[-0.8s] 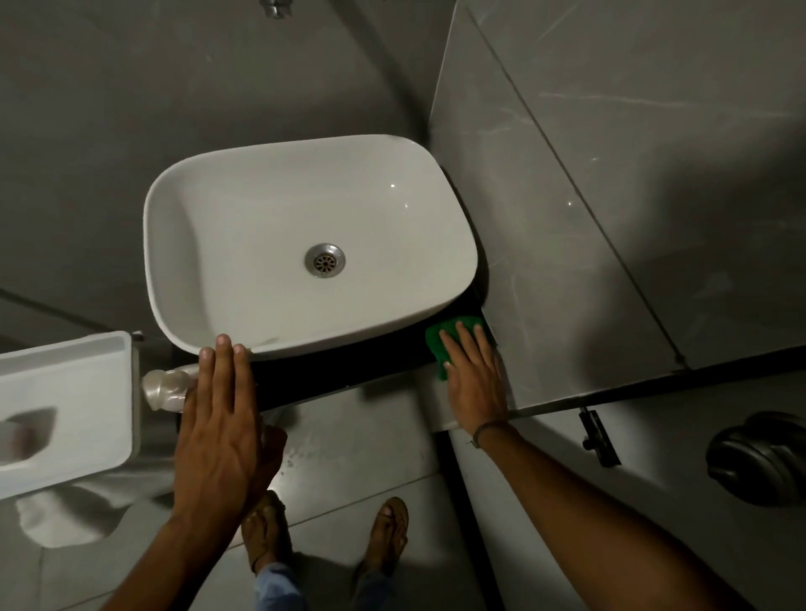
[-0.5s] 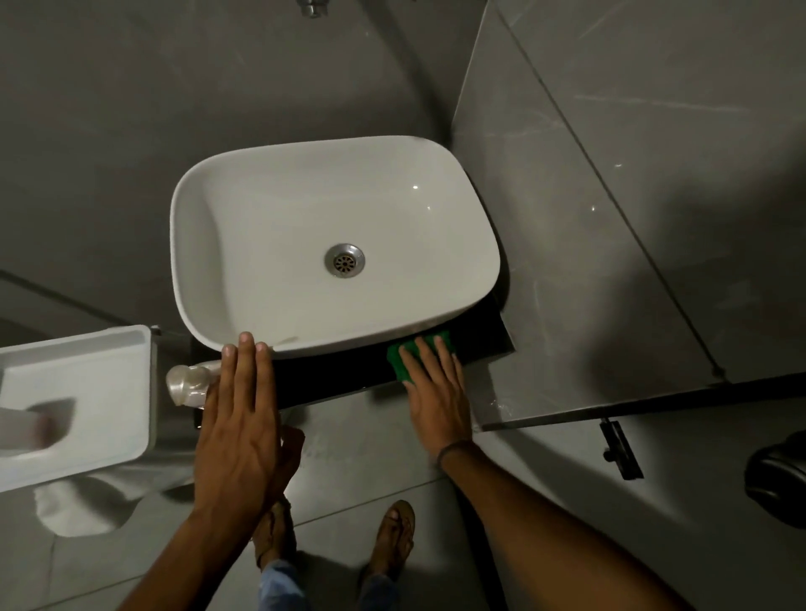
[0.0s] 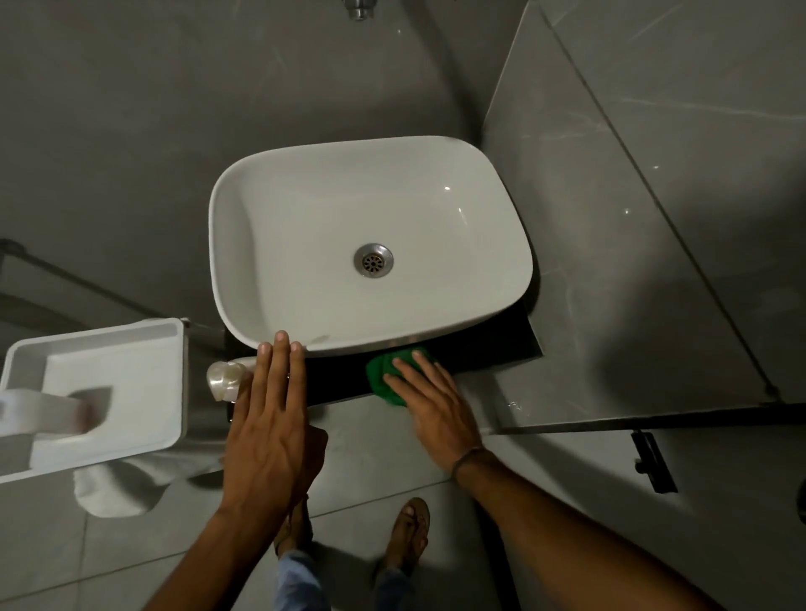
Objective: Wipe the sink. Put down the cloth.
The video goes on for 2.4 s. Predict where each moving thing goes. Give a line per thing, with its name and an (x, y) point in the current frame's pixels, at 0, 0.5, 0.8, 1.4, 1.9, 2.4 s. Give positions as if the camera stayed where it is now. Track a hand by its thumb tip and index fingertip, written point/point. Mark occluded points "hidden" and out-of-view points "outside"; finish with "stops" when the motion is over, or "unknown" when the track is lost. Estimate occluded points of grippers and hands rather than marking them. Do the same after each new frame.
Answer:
green cloth: (397, 375) (379, 372) (337, 396) (177, 481) (108, 378) (92, 377)
left hand: (311, 436)/(291, 351) (309, 442)/(291, 351) (321, 443)/(298, 357) (111, 510)/(120, 506) (81, 476)/(75, 456) (71, 479)/(66, 441)
right hand: (422, 397)/(394, 373) (385, 403)/(360, 377) (361, 419)/(331, 400) (192, 512)/(160, 480) (125, 390)/(99, 362) (88, 407)/(94, 360)

